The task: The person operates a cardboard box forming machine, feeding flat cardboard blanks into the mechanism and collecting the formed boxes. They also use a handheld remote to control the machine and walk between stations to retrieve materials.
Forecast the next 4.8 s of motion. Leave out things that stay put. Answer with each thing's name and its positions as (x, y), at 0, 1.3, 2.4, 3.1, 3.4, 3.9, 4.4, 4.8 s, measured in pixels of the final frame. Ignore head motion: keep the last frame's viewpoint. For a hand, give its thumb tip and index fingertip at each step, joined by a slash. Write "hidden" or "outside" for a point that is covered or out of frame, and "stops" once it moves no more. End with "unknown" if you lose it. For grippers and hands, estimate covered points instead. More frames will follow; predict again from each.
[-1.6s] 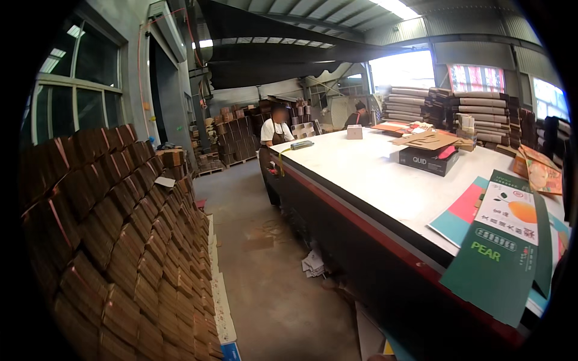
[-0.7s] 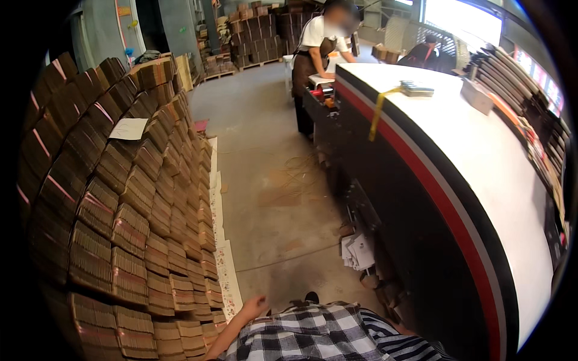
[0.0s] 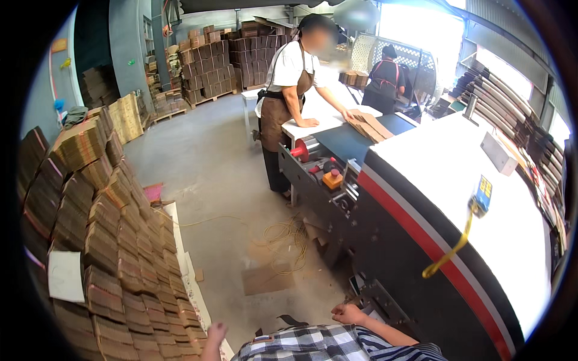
left hand: (228, 329)/(226, 326) (309, 139)/(312, 135) (357, 161)/(366, 158) (316, 136)/(320, 131) (311, 146)/(314, 143) (329, 128)/(336, 121) (338, 110)/(336, 93) (331, 124)/(338, 115)
right hand: (334, 317)/(335, 311) (347, 116)/(355, 110) (401, 136)/(406, 129) (405, 139)/(413, 133) (403, 141)/(410, 133) (406, 146)/(411, 136) stops

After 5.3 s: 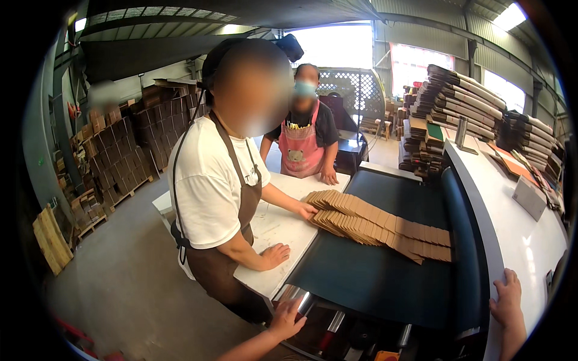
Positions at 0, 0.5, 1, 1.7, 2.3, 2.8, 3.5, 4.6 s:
blue remote control with yellow buttons: hidden hidden hidden hidden (519, 280) (486, 305) (505, 308) hidden
left hand: (306, 318)/(303, 298) (309, 320)/(303, 301) (336, 326)/(334, 308) (364, 355)/(365, 338) (427, 349)/(436, 322) (472, 313)/(471, 296) (497, 305)/(495, 286) outside/(468, 342)

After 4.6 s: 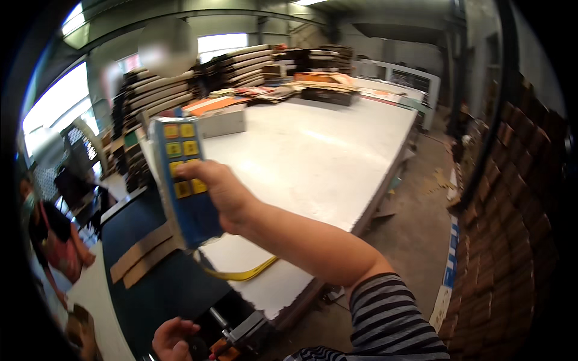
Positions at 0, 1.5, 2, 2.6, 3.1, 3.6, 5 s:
blue remote control with yellow buttons: (187, 180) (500, 257) (497, 203) (491, 182) (477, 150) (476, 148) (459, 117)
left hand: (189, 345)/(180, 319) (500, 226)/(497, 220) (483, 185)/(481, 184) (473, 170)/(471, 170) (437, 171)/(433, 172) (459, 138)/(458, 137) (440, 132)/(437, 133)
right hand: (187, 167)/(183, 172) (499, 257)/(496, 257) (496, 205)/(494, 205) (491, 183)/(490, 183) (477, 150)/(476, 151) (476, 146)/(475, 147) (459, 117)/(458, 118)

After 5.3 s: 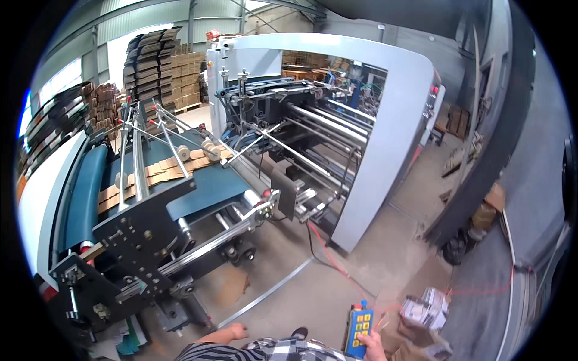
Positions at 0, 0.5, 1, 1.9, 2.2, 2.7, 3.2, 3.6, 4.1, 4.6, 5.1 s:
blue remote control with yellow buttons: (359, 331) (380, 258) (352, 222) (324, 195) (316, 192) (316, 188) (312, 186) (307, 192) (307, 197) (306, 196) (239, 315)
left hand: (249, 336)/(245, 329) (307, 286)/(300, 281) (296, 307)/(287, 310) (263, 284)/(256, 286) (270, 265)/(263, 267) (275, 260)/(268, 263) (281, 274)/(273, 277) (281, 277)/(273, 282) (307, 220)/(299, 220) (318, 213)/(302, 205) (271, 321)/(245, 319)
right hand: (359, 335)/(356, 330) (382, 260)/(378, 260) (354, 222)/(349, 222) (324, 194)/(321, 197) (315, 190)/(311, 194) (315, 186)/(311, 189) (313, 185)/(309, 188) (309, 190)/(305, 194) (308, 195)/(303, 198) (319, 202)/(305, 193) (264, 305)/(234, 301)

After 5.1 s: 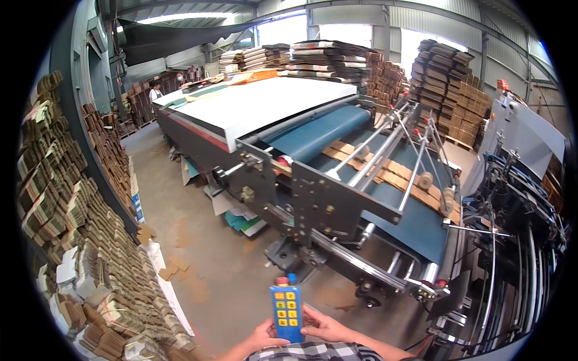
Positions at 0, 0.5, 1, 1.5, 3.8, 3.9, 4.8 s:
blue remote control with yellow buttons: (287, 313) (184, 198) (215, 106) (231, 108) hidden hidden hidden
left hand: (289, 341)/(287, 318) (178, 225)/(181, 209) (206, 112)/(215, 114) (225, 106)/(230, 109) unknown
right hand: (304, 333)/(300, 306) (298, 305)/(294, 299) (329, 303)/(328, 301) (312, 300)/(312, 300) outside outside unknown

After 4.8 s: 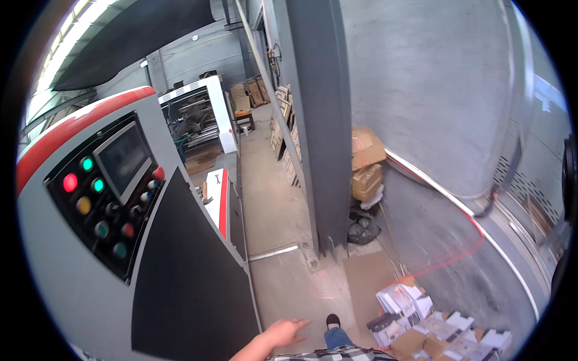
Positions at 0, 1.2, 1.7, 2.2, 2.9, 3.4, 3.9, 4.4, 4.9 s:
left hand: (305, 336)/(310, 319) (250, 161)/(251, 158) (240, 148)/(240, 149) (243, 122)/(243, 121) (246, 117)/(245, 118) (254, 105)/(255, 104) (247, 116)/(246, 118) (257, 94)/(256, 94) (252, 96)/(251, 97)
right hand: (382, 357)/(385, 355) (285, 179)/(288, 181) (262, 142)/(263, 144) (271, 135)/(274, 136) (263, 108)/(263, 108) (272, 115)/(274, 116) (268, 101)/(269, 102) (270, 100)/(271, 101) (262, 90)/(263, 91)

